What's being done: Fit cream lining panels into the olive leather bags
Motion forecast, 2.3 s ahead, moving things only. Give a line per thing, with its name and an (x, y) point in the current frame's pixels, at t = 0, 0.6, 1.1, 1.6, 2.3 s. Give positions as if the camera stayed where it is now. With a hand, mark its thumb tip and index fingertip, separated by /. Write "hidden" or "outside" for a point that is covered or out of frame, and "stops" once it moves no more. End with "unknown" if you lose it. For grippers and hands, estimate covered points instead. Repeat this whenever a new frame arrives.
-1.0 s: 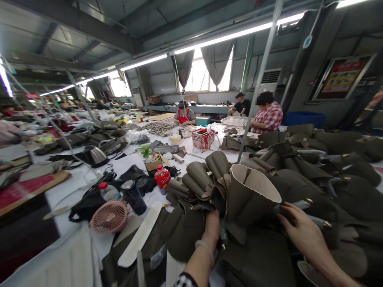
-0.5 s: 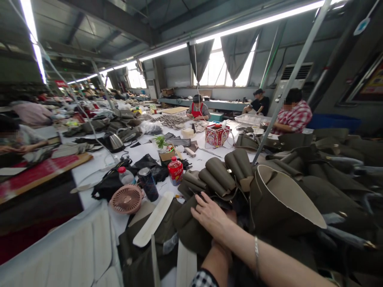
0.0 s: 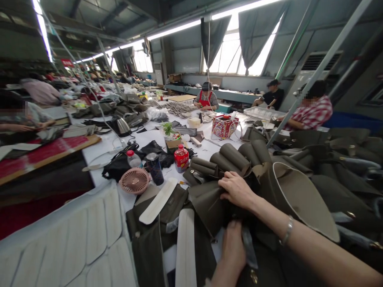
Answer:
olive leather bag: (209, 206) (210, 193) (213, 197) (210, 190) (210, 197)
open olive bag with beige interior: (296, 201) (296, 201) (296, 201) (296, 201) outside
left hand: (238, 230)/(243, 218) (208, 214)/(201, 210) (210, 211)/(201, 209) (218, 211)/(200, 205) (222, 216)/(204, 210)
right hand: (221, 198)/(222, 191) (220, 183)/(226, 182) (226, 192)/(232, 190) (223, 183)/(231, 184) outside

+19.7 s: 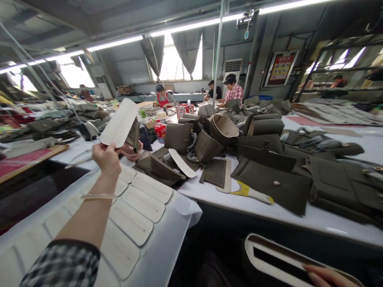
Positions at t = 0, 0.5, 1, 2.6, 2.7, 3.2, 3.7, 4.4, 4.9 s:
olive leather bag with cream-edged base: hidden outside outside outside outside (306, 286) outside (301, 286) (295, 283)
cream lining panel: (120, 124) (254, 198) outside (343, 262) (333, 260) (323, 262) (323, 255) (323, 251) (314, 246)
left hand: (116, 143)/(107, 143) (225, 221)/(211, 211) (304, 252)/(283, 215) (258, 244)/(252, 236) (250, 243)/(251, 237) unknown

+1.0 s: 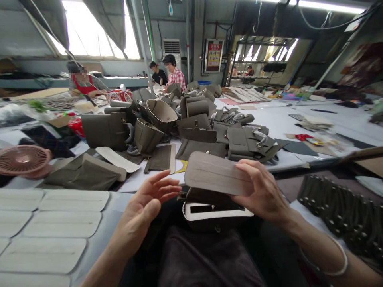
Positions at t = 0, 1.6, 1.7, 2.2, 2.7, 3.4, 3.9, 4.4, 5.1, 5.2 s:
olive leather bag with cream-edged base: (215, 217) (216, 214) (214, 215) (213, 215) (213, 215) (211, 216) (209, 216) (208, 212) (207, 215) (206, 216)
cream lining panel: (219, 175) (221, 190) (218, 191) (213, 195) (213, 191) (213, 189) stops
left hand: (161, 197)/(169, 176) (183, 203)/(182, 199) (179, 206)/(183, 201) unknown
right hand: (235, 189)/(236, 167) (224, 203)/(219, 187) (220, 205)/(214, 189) (225, 219)/(212, 199) (216, 201)/(211, 198) (207, 204)/(203, 205) (199, 207)/(192, 198) (199, 206)/(191, 200) (199, 206)/(196, 201) (200, 205)/(197, 201)

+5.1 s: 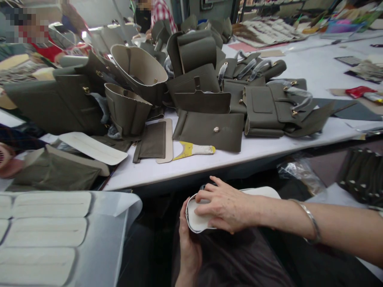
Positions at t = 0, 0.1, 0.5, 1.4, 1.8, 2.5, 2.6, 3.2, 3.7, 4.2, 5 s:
olive leather bag with cream-edged base: (221, 234) (221, 236) (227, 235) (225, 239) (219, 240) (200, 235) (202, 234) (222, 238) (223, 240) (221, 239) (214, 238)
cream lining panel: (232, 210) (232, 211) (233, 210) (235, 212) (220, 218) (211, 211) (213, 210) (235, 211) (242, 209) stops
left hand: (180, 216)/(186, 202) (180, 218)/(186, 203) (202, 223)/(190, 201) (189, 223)/(182, 204) (201, 218)/(203, 210) unknown
right hand: (210, 227)/(205, 218) (210, 226)/(206, 218) (212, 226)/(205, 217) (211, 229)/(197, 221) (203, 230)/(183, 226) (196, 222)/(181, 221) (198, 223)/(181, 219) (209, 224)/(197, 220) (214, 228)/(206, 227) (205, 217)/(206, 221) (207, 219)/(199, 208)

